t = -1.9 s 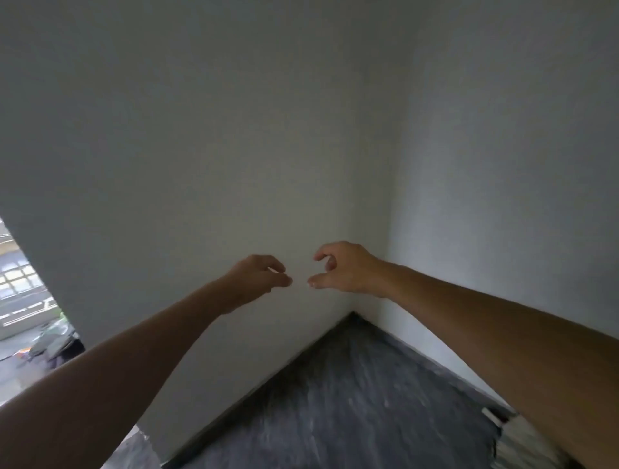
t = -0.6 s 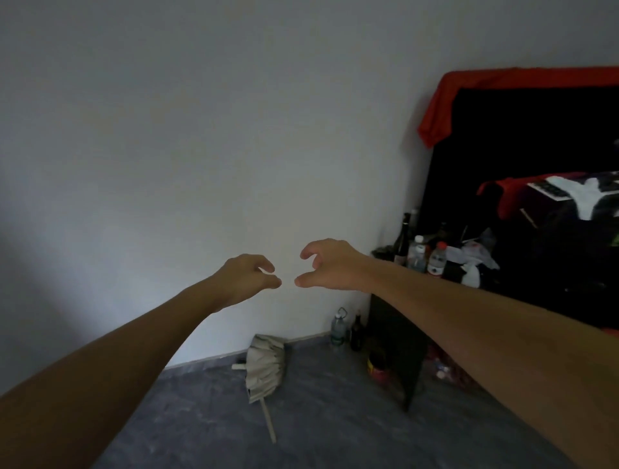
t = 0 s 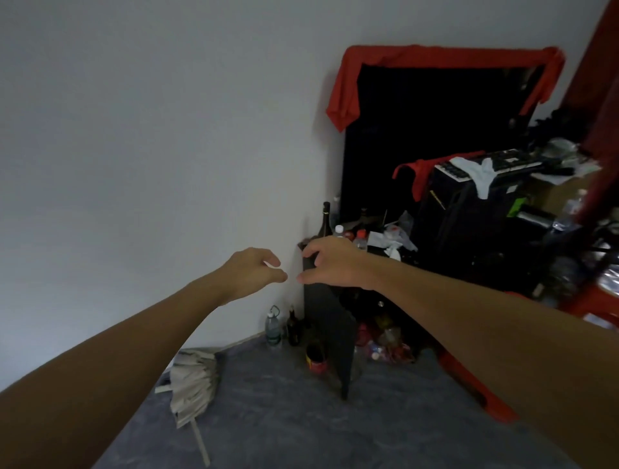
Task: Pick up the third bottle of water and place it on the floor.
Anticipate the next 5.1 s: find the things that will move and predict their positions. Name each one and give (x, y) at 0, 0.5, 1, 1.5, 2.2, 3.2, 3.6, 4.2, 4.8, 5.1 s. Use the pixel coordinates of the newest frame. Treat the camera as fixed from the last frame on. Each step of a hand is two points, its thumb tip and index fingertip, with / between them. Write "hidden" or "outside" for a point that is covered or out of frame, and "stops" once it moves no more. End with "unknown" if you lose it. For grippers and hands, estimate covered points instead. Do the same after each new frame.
water bottle with red cap and red label: (360, 244) (360, 244) (360, 244) (360, 244) (360, 244) (359, 249) (362, 245) (369, 203) (354, 189) (334, 191)
left hand: (287, 273)/(282, 263) (326, 244)/(321, 238) (356, 241)/(351, 238) (358, 238)/(356, 236) (364, 250)/(362, 251) (360, 273)/(361, 271) (355, 266)/(357, 268) (349, 216)/(359, 232) (333, 203)/(349, 215) (313, 206)/(329, 221)
right hand: (295, 275)/(301, 251) (333, 247)/(336, 234) (366, 240)/(365, 235) (363, 235)/(361, 230) (367, 245)/(371, 241) (357, 253)/(358, 243) (359, 247)/(360, 239) (366, 204)/(367, 197) (352, 188)/(352, 181) (331, 190)/(331, 183)

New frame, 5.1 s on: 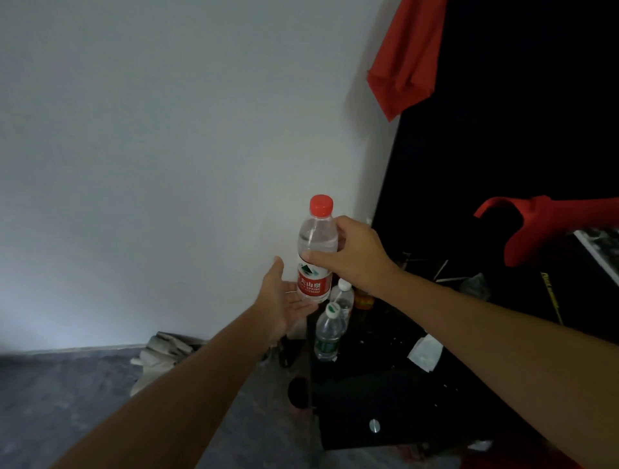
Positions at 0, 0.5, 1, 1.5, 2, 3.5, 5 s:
water bottle with red cap and red label: (316, 250) (228, 267) (15, 369) outside hidden hidden hidden
left hand: (282, 258)/(309, 288) (197, 282)/(235, 307) (1, 389)/(93, 387) outside unknown
right hand: (304, 252)/(318, 232) (212, 271)/(228, 244) (0, 379)/(25, 330) outside unknown

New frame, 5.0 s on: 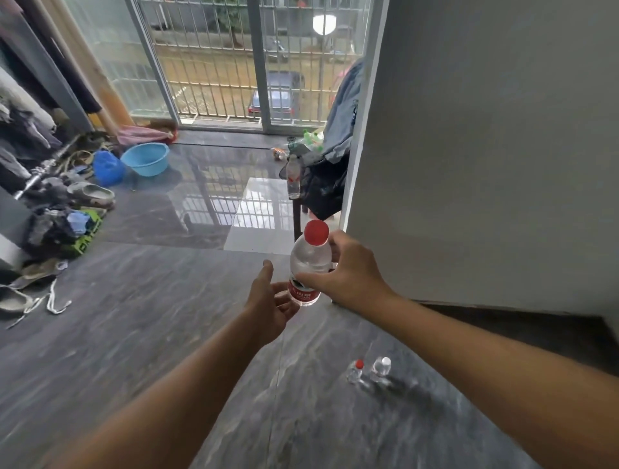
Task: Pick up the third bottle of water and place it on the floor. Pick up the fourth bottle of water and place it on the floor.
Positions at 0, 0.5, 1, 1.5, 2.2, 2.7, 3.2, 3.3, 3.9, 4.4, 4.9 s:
water bottle with red cap and red label: (309, 264) (321, 326) (324, 365) (323, 372) (325, 372) (325, 372) (325, 372) (325, 372) hidden hidden hidden
left hand: (272, 262)/(295, 286) (292, 307)/(307, 323) (306, 351)/(317, 362) (308, 360)/(319, 370) (312, 362)/(322, 373) (316, 353)/(320, 364) (307, 314)/(303, 321) (307, 303)/(301, 310) (310, 188)/(291, 208) (350, 131)/(326, 138) (398, 123)/(380, 109)
right hand: (292, 273)/(312, 241) (307, 320)/(321, 302) (318, 363)/(326, 351) (319, 373)/(325, 362) (321, 378)/(329, 366) (319, 359)/(323, 362) (323, 311)/(321, 325) (323, 298)/(322, 314) (332, 167)/(334, 200) (366, 126)/(369, 111) (428, 124)/(417, 73)

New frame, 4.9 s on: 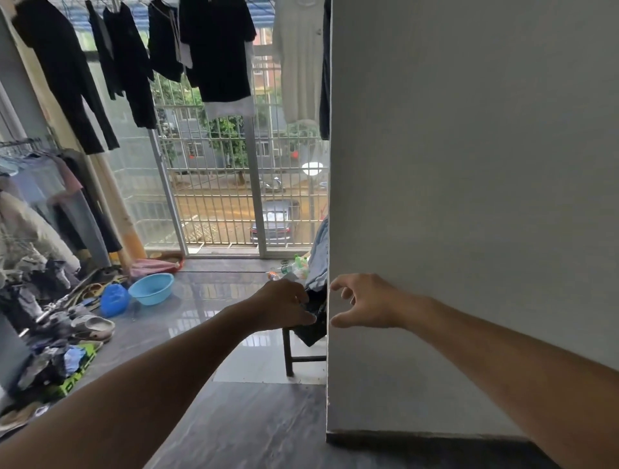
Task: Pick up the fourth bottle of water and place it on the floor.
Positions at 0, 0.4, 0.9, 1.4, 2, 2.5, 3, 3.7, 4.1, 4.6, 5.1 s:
left hand: (316, 317)/(309, 302) (334, 335)/(331, 317) (436, 382)/(428, 354) outside unknown
right hand: (329, 321)/(327, 284) (346, 341)/(353, 302) (471, 398)/(478, 349) outside unknown

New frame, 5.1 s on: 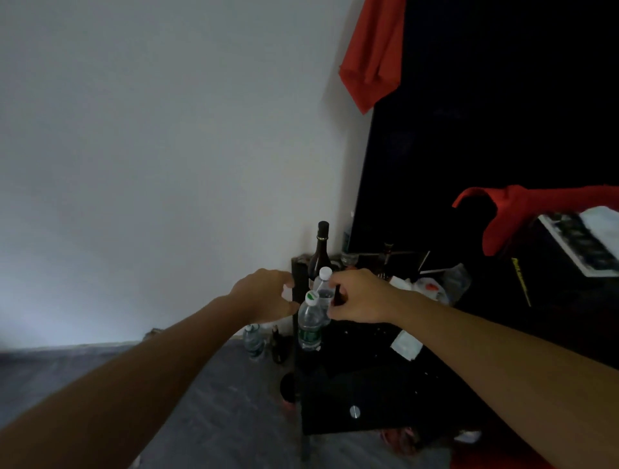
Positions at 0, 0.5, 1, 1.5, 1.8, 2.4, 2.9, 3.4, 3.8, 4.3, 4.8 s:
water bottle with white cap and green label: (310, 321) (310, 321) (310, 321) (308, 319) (309, 318) (292, 264) (244, 214) (144, 227) (21, 277) outside hidden
left hand: (301, 302)/(294, 282) (299, 309)/(292, 293) (286, 333)/(287, 318) (289, 341)/(291, 324) (283, 333)/(284, 323) (263, 257)/(278, 283) (225, 219)/(250, 252) (142, 236)/(170, 266) (9, 290)/(71, 317) outside unknown
right hand: (325, 311)/(331, 300) (330, 316)/(331, 303) (313, 338)/(317, 310) (297, 329)/(308, 307) (297, 327)/(307, 306) (274, 275)/(291, 252) (218, 226)/(243, 202) (112, 245)/(142, 214) outside/(15, 258) outside unknown

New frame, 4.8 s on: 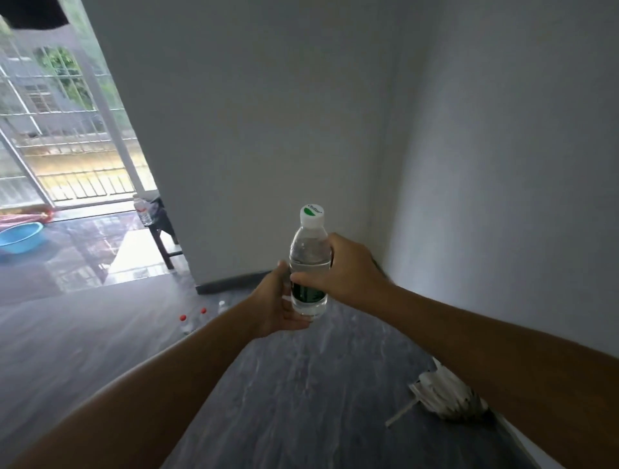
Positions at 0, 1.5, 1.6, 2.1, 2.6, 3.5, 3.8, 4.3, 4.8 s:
water bottle with white cap and green label: (309, 263) (31, 215) (25, 212) (14, 188) (15, 179) (38, 188) (61, 209) (110, 256) (142, 297)
left hand: (289, 261)/(309, 293) (27, 228)/(65, 250) (20, 226)/(58, 248) (14, 202)/(45, 221) (20, 194)/(47, 211) (45, 201)/(65, 217) (66, 219)/(84, 232) (109, 262)/(119, 271) (136, 300)/(145, 307)
right hand: (292, 274)/(311, 249) (12, 226)/(36, 206) (4, 222)/(29, 205) outside/(17, 183) outside/(18, 176) (25, 193)/(42, 185) (53, 215)/(64, 206) (102, 261)/(112, 252) (138, 301)/(145, 294)

